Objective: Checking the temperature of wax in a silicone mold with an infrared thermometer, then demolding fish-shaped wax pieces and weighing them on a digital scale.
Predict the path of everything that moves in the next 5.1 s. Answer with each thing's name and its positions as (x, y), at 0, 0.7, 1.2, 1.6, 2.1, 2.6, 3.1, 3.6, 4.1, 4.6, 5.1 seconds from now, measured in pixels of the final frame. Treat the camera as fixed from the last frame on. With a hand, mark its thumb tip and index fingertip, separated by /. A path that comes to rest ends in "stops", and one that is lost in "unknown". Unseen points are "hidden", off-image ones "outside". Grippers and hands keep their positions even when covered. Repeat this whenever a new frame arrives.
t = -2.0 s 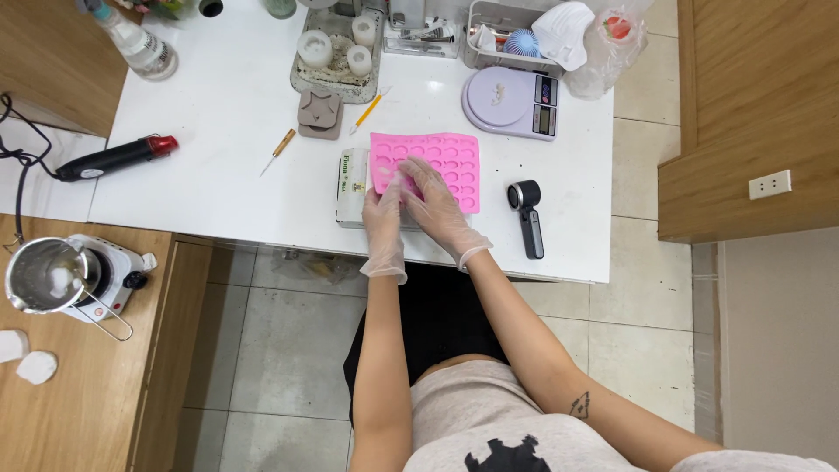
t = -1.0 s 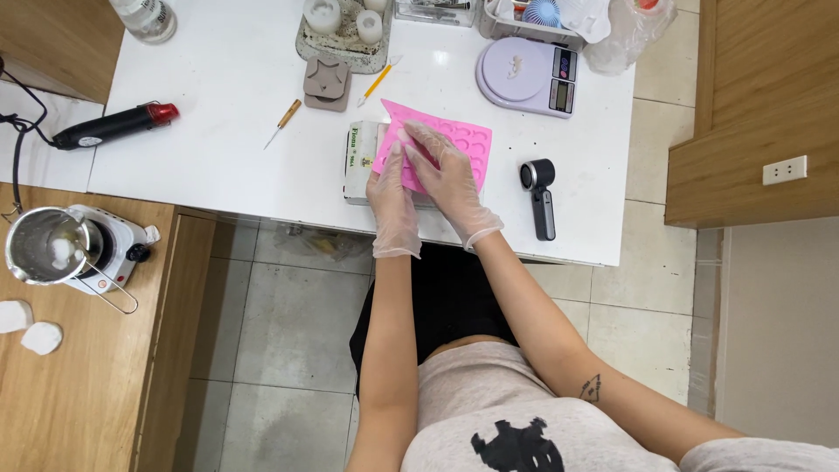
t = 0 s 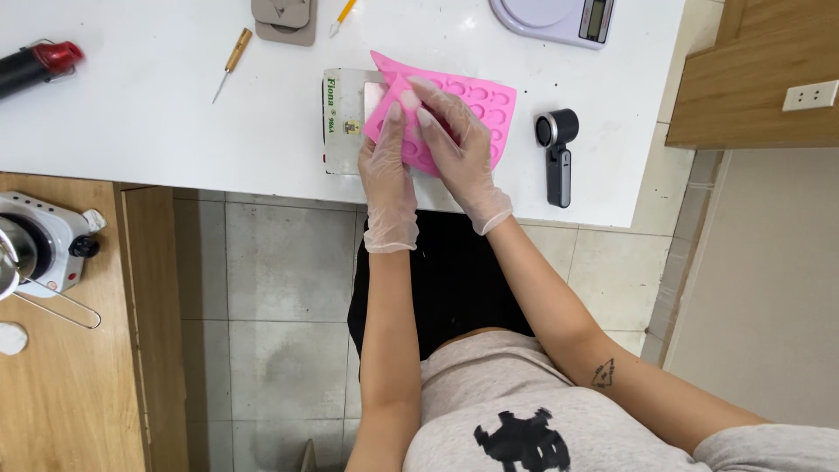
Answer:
pink silicone fish mold: (443, 117) (442, 113) (437, 119) (436, 120) (438, 119) (439, 119) (446, 120) (419, 126) (419, 118) (419, 122) (417, 113)
white wax fish: (410, 100) (412, 100) (399, 104) (394, 109) (389, 111) (387, 107) (392, 118) (486, 90) (533, 91) (556, 0) outside
white wax fish: hidden hidden (390, 124) hidden hidden hidden hidden (361, 145) (361, 142) (363, 147) (366, 138)
white wax fish: hidden hidden (410, 138) (409, 140) hidden hidden hidden (384, 148) (383, 144) (386, 151) (388, 140)
left hand: (392, 112)/(398, 100) (397, 101)/(402, 93) (373, 104)/(392, 94) (375, 110)/(391, 98) (366, 107)/(387, 89) (369, 119)/(386, 100) (364, 121)/(381, 104) (338, 142)/(343, 128) (332, 142)/(339, 134) (348, 145)/(353, 142) (360, 146)/(366, 138)
right hand: (422, 116)/(417, 87) (414, 115)/(419, 83) (422, 108)/(409, 90) (424, 118)/(416, 94) (398, 139)/(401, 102) (387, 125)/(397, 94) (391, 131)/(403, 114) (491, 96)/(491, 88) (544, 90)/(538, 89) outside outside

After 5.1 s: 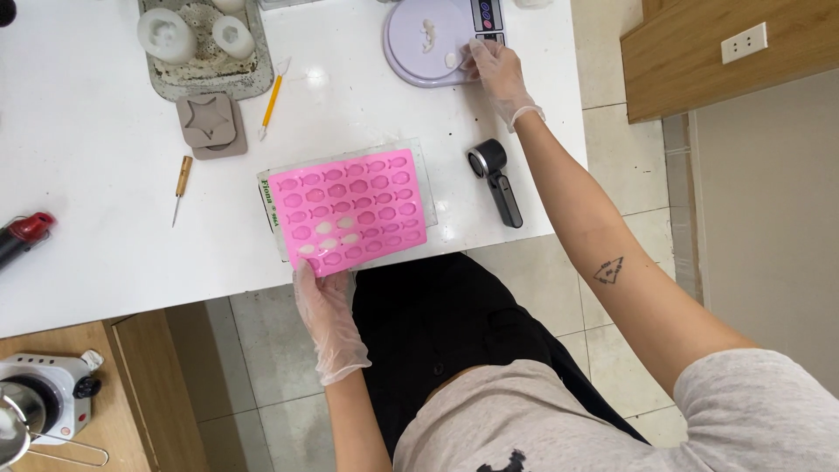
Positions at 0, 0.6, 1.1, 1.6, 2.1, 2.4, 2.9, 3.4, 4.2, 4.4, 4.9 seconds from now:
pink silicone fish mold: (349, 211) (350, 211) (338, 239) (339, 238) (341, 238) (341, 240) (341, 242) (344, 235) (350, 215) (350, 211) (351, 196)
white wax fish: (307, 249) (308, 245) (297, 269) (300, 266) (300, 261) (299, 262) (301, 256) (300, 239) (391, 119) (444, 72) (454, 23)
left hand: (299, 262)/(310, 245) (292, 274)/(304, 254) (293, 275)/(297, 256) (299, 275)/(303, 254) (300, 274)/(304, 252) (299, 277)/(303, 254) (296, 280)/(302, 255) (296, 284)/(304, 256) (302, 268)/(308, 252) (306, 268)/(314, 254) (308, 253)/(312, 241)
right hand: (471, 40)/(463, 55) (448, 95)/(430, 96) (312, 288)/(290, 272) (309, 291)/(285, 270) (307, 284)/(291, 262) (306, 274)/(294, 256) (306, 271)/(294, 251) (302, 248)/(298, 236) (406, 116)/(390, 126) (454, 66)/(443, 79) (459, 13)/(459, 25)

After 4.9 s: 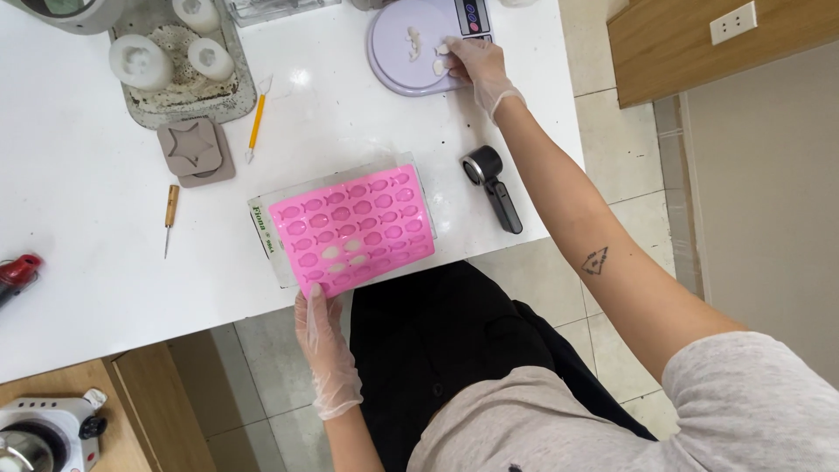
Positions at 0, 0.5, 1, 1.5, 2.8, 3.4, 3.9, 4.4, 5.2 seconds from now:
pink silicone fish mold: (353, 229) (349, 243) (344, 244) (327, 280) (330, 283) (334, 280) (335, 275) (344, 250) (333, 238)
white wax fish: (443, 49) (427, 63) stops
white wax fish: (337, 267) (332, 279) (325, 280) (307, 313) (313, 303) (308, 318) (306, 316) (305, 283) (423, 55)
white wax fish: (358, 261) (353, 271) (345, 272) hidden hidden hidden hidden (345, 274) (335, 264)
white wax fish: (330, 252) (326, 264) (317, 265) hidden hidden hidden hidden (317, 265) (308, 255)
white wax fish: (353, 244) (347, 255) (339, 257) hidden hidden hidden hidden hidden (331, 247)
left hand: (314, 291)/(316, 276) (321, 302)/(325, 292) (331, 295)/(325, 282) (319, 304)/(319, 291) (322, 303)/(327, 291) (322, 304)/(330, 298) (325, 299)/(330, 293) (326, 294)/(330, 281) (338, 291)/(334, 272)
right hand: (448, 39)/(449, 51) (471, 37)/(462, 46) (465, 195)/(450, 195) (315, 339)/(291, 328) (317, 329)/(303, 304) (319, 318)/(305, 306) (317, 317)/(303, 305) (306, 290)/(305, 275) (436, 45)/(438, 52)

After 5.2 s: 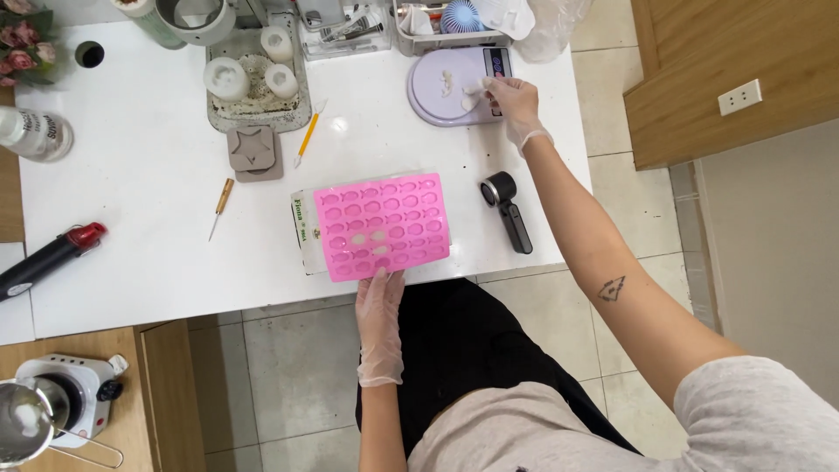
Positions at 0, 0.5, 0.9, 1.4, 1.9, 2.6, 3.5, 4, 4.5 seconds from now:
pink silicone fish mold: (381, 227) (379, 224) (375, 226) (372, 233) (367, 248) (369, 246) (372, 248) (375, 237) (373, 241)
white wax fish: (380, 250) (378, 252) (374, 255) (369, 254) (365, 260) (370, 257) (369, 265) (370, 250) (373, 242)
white wax fish: (358, 239) (356, 240) (353, 242) (346, 247) (339, 259) (343, 257) stops
white wax fish: (379, 235) (376, 235) (373, 238) (366, 243) hidden hidden hidden hidden (365, 250)
left hand: (380, 272)/(377, 259) (382, 266)/(382, 258) (382, 268)/(380, 260) (369, 275)/(369, 268) (365, 276)/(369, 267) (369, 273)/(369, 267) (374, 273)/(374, 267) (375, 272)/(377, 272) (372, 277)/(375, 282)
right hand: (485, 81)/(486, 87) (463, 75)/(471, 80) (508, 63)/(492, 70) (413, 254)/(406, 240) (371, 291)/(361, 267) (370, 289)/(364, 263) (373, 282)/(365, 267) (373, 262)/(371, 250) (378, 247)/(373, 236)

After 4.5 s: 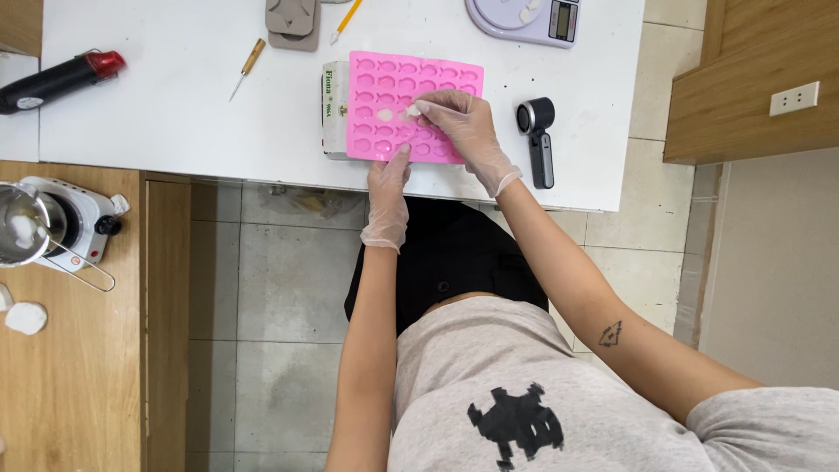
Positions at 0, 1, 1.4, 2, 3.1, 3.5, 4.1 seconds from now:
white wax fish: (413, 111) (563, 3) outside outside outside stops
left hand: (405, 147)/(406, 154) (398, 136)/(395, 146) (400, 137)/(396, 144) (404, 127)/(400, 136) (352, 129)/(348, 128) (365, 117)/(355, 105) (378, 132)/(375, 129)
right hand: (422, 106)/(418, 98) (570, 2)/(564, 10) outside outside (565, 7)/(538, 17) (401, 100)/(392, 86) (382, 129)/(373, 106)

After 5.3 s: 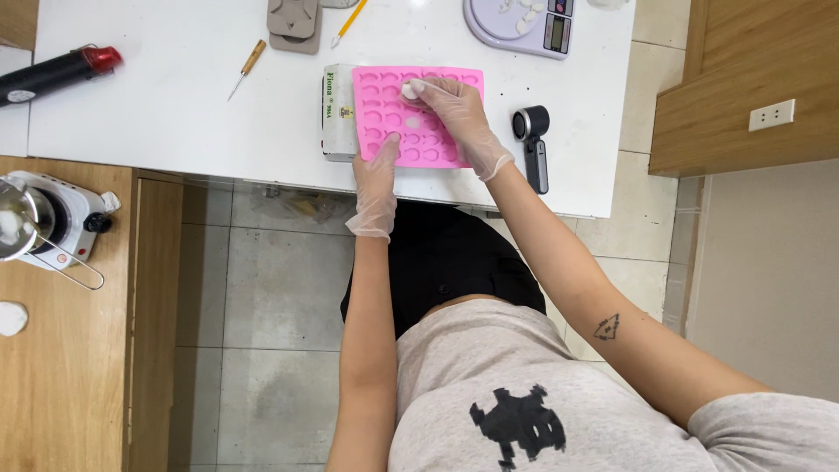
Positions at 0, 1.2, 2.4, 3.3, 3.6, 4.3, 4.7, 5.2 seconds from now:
pink silicone fish mold: (418, 117) (421, 118) (413, 121) (397, 118) (397, 119) (401, 124) (400, 123) (392, 120)
white wax fish: (410, 90) (530, 1) (517, 8) stops
white wax fish: (413, 122) (417, 130) (403, 128) (387, 123) (391, 123) (401, 114) (405, 114) (414, 101)
left hand: (394, 135)/(388, 131) (420, 152)/(417, 151) (411, 137)/(399, 138) (387, 142)/(385, 132) (391, 141)/(391, 129) (399, 133)/(396, 123) (397, 131)/(396, 120) (393, 136)/(393, 126)
right hand: (416, 84)/(410, 83) outside (547, 93)/(527, 103) (399, 131)/(392, 111) (403, 129)/(397, 110) (402, 135)/(399, 105) (403, 120)/(402, 108) (414, 99)/(408, 92)

